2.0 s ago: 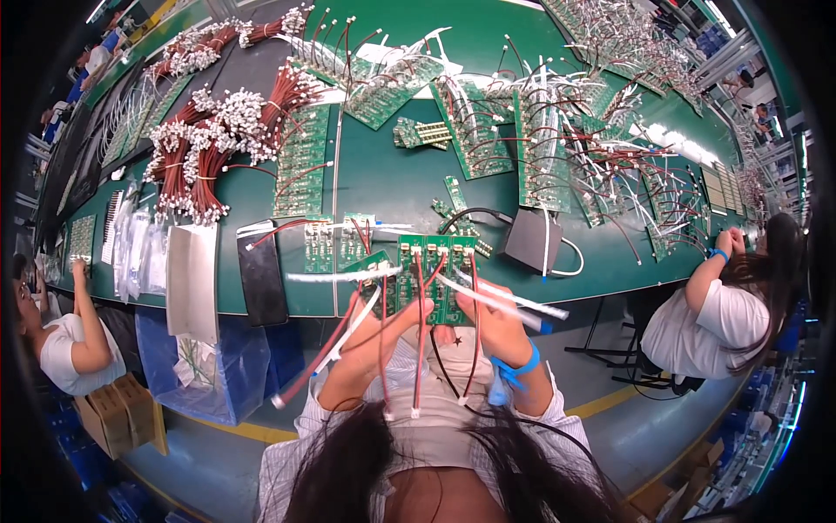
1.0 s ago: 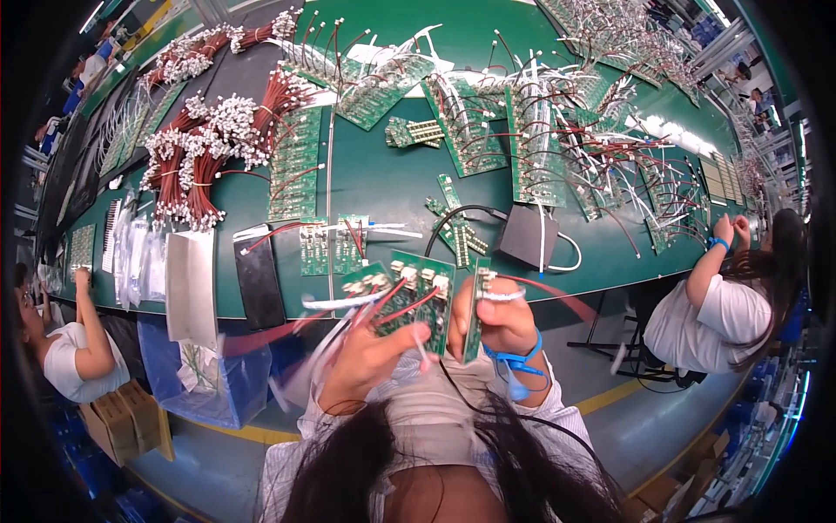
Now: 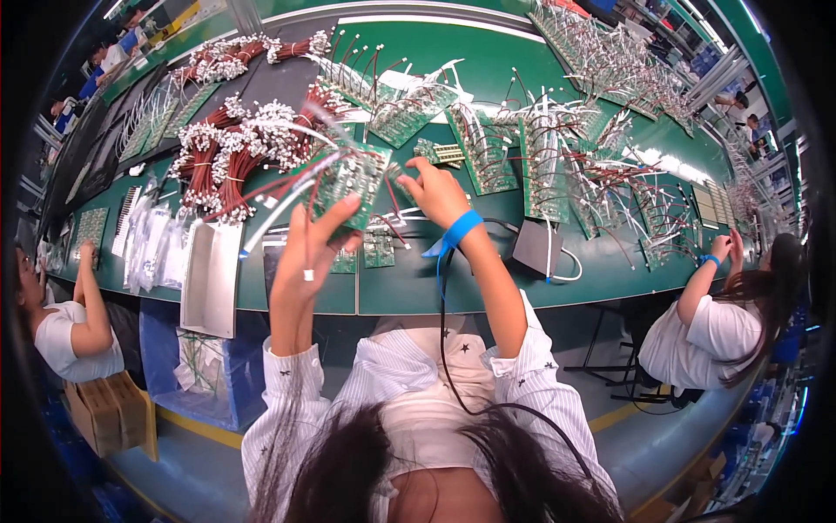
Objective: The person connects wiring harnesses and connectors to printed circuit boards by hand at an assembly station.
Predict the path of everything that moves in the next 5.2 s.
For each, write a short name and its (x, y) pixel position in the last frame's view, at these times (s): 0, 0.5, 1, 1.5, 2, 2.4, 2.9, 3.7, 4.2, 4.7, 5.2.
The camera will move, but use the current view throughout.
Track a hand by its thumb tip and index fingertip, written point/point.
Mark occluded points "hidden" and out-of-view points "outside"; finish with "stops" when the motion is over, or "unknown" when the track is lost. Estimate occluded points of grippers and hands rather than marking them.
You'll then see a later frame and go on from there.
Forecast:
narrow green circuit board with wires: (396, 180) (402, 186) (410, 194) stops
double green circuit board with wires: (384, 230) (378, 202) (365, 137) (370, 164) (382, 178) stops
narrow green circuit board with wires: (340, 183) (419, 207) (520, 232) (518, 251) (513, 246) (527, 264) (477, 233) (465, 251) (458, 251) (466, 251) (455, 268)
narrow green circuit board with wires: (367, 188) (438, 212) (528, 237) (527, 256) (519, 250) (544, 273) (501, 240) (491, 250) (483, 250) (492, 251) (493, 271)
left hand: (352, 200)/(349, 186) (405, 217)/(403, 208) (376, 149)/(373, 146) (370, 158)/(363, 157) (365, 164)/(355, 173) (509, 287)/(511, 270) (474, 262)/(472, 243) (455, 270)/(459, 247) stops
right hand: (408, 180)/(413, 168) (447, 204)/(435, 205) (548, 220)/(530, 228) (545, 237)/(521, 235) (532, 234)/(503, 219) (533, 256)/(484, 215) (490, 267)/(486, 249) (482, 266)/(489, 246) (481, 266)/(486, 244) (484, 267)/(490, 249) (477, 269)/(489, 261)

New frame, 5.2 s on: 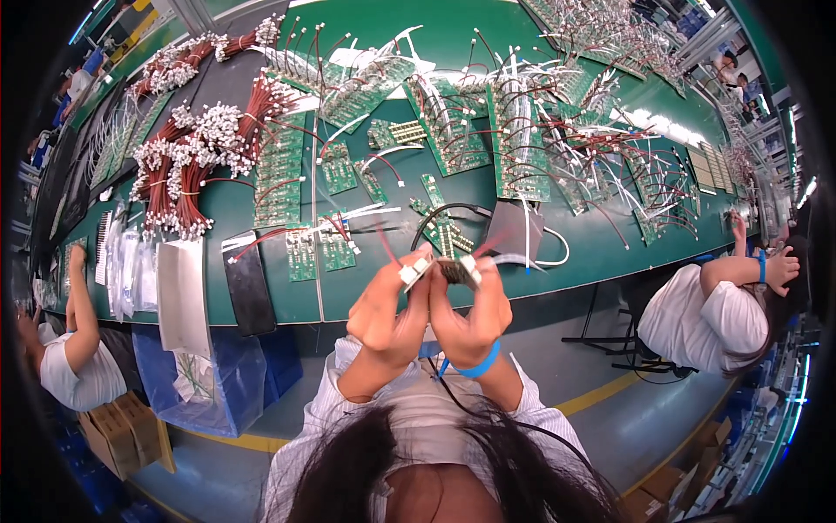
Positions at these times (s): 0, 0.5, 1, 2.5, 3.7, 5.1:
narrow green circuit board with wires: (415, 271) (342, 252) (385, 266) (582, 219) hidden (559, 224)
narrow green circuit board with wires: (461, 271) (467, 240) (461, 240) hidden (588, 251) (584, 248)
left hand: (421, 267)/(417, 254) (349, 268)/(346, 253) (365, 291)/(371, 256) (560, 239)/(564, 209) (554, 225)/(551, 222) (423, 231)/(417, 223)
right hand: (443, 268)/(454, 260) (471, 261)/(475, 240) (484, 256)/(480, 225) (576, 262)/(588, 238) (602, 270)/(602, 259) (457, 274)/(453, 250)

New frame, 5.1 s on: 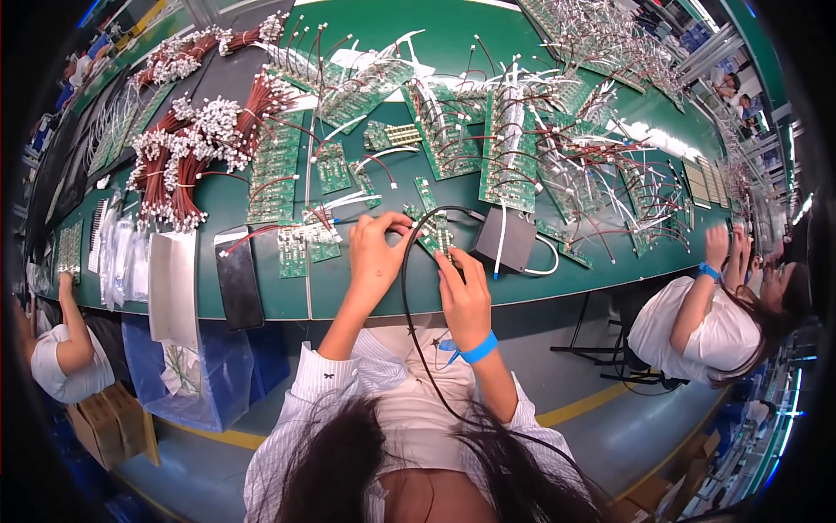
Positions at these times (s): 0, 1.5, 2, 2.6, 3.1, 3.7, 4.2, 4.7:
slim green circuit board with white socket: (426, 233) (403, 314) (325, 315) (380, 306) (388, 324) (397, 333) (403, 335) (395, 322)
left hand: (414, 233)/(408, 225) (418, 331)/(410, 304) (339, 313)/(328, 291) (403, 325)/(389, 270) (391, 327)/(402, 288) (393, 326)/(413, 305) (398, 320)/(420, 302) (393, 297)/(417, 288)
right hand: (446, 278)/(443, 253) (419, 316)/(417, 300) (416, 278)/(418, 260) (394, 310)/(397, 290) (403, 307)/(400, 282) (412, 318)/(406, 283) (420, 319)/(413, 284) (457, 309)/(458, 280)

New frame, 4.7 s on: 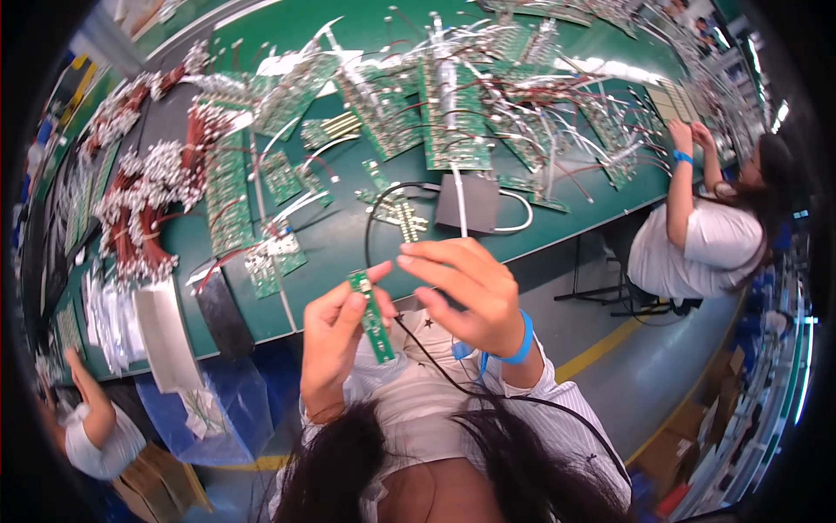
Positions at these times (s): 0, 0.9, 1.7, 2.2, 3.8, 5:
narrow green circuit board with wires: (550, 205) (565, 220) (421, 285) (428, 292) (427, 261) (423, 265)
slim green circuit board with white socket: (371, 316) (360, 299) (386, 283) (378, 289) (355, 261) (355, 265)
left hand: (361, 293)/(387, 276) (359, 286)/(366, 256) (411, 287)/(403, 264) (408, 292)/(397, 280) (327, 255)/(338, 215) (335, 263)/(332, 218)
right hand: (429, 290)/(419, 261) (562, 224)/(569, 216) (423, 296)/(424, 267) (439, 257)/(447, 235) (383, 286)/(380, 297) (383, 282)/(376, 294)

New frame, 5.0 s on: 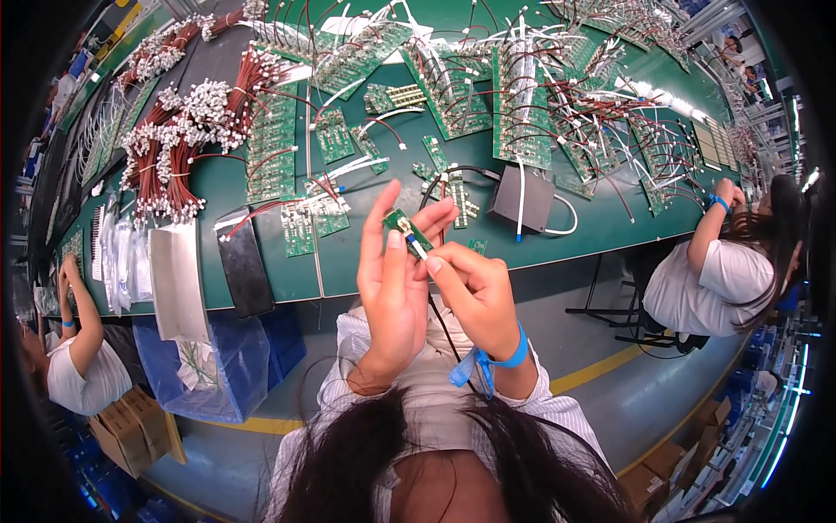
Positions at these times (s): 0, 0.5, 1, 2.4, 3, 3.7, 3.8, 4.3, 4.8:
narrow green circuit board with wires: (477, 248) (480, 248) (479, 248) (501, 255) (496, 252) (490, 251) stops
right hand: (435, 259)/(423, 270) (436, 266)/(427, 271) (436, 266)/(428, 273) (442, 262)/(443, 278) (432, 257)/(439, 270) stops

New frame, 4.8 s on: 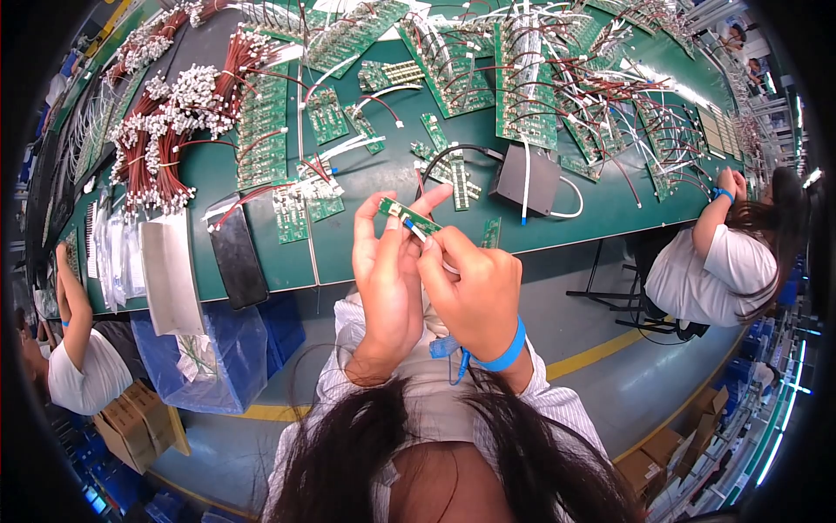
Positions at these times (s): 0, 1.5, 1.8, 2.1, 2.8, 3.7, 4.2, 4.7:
narrow green circuit board with wires: (490, 237) (510, 227) (521, 236) (530, 240) (513, 236) (512, 224) (507, 220) (493, 283)
slim green circuit board with white socket: (414, 220) (431, 211) (438, 218) (442, 234) (450, 240) (452, 231) (453, 233) (427, 235)
left hand: (391, 215)/(392, 195) (391, 225)/(381, 202) (393, 238)/(380, 210) (399, 248)/(383, 221) (410, 256)/(387, 227) (418, 248)/(392, 218) (433, 251)/(407, 219) (407, 244)/(379, 213)
right hand: (433, 245)/(438, 254) (442, 246)/(452, 241) (447, 253)/(455, 242) (454, 260)/(464, 253) (446, 264)/(458, 251) (456, 252)/(465, 239) (455, 255)/(463, 246) (449, 272)/(478, 222)

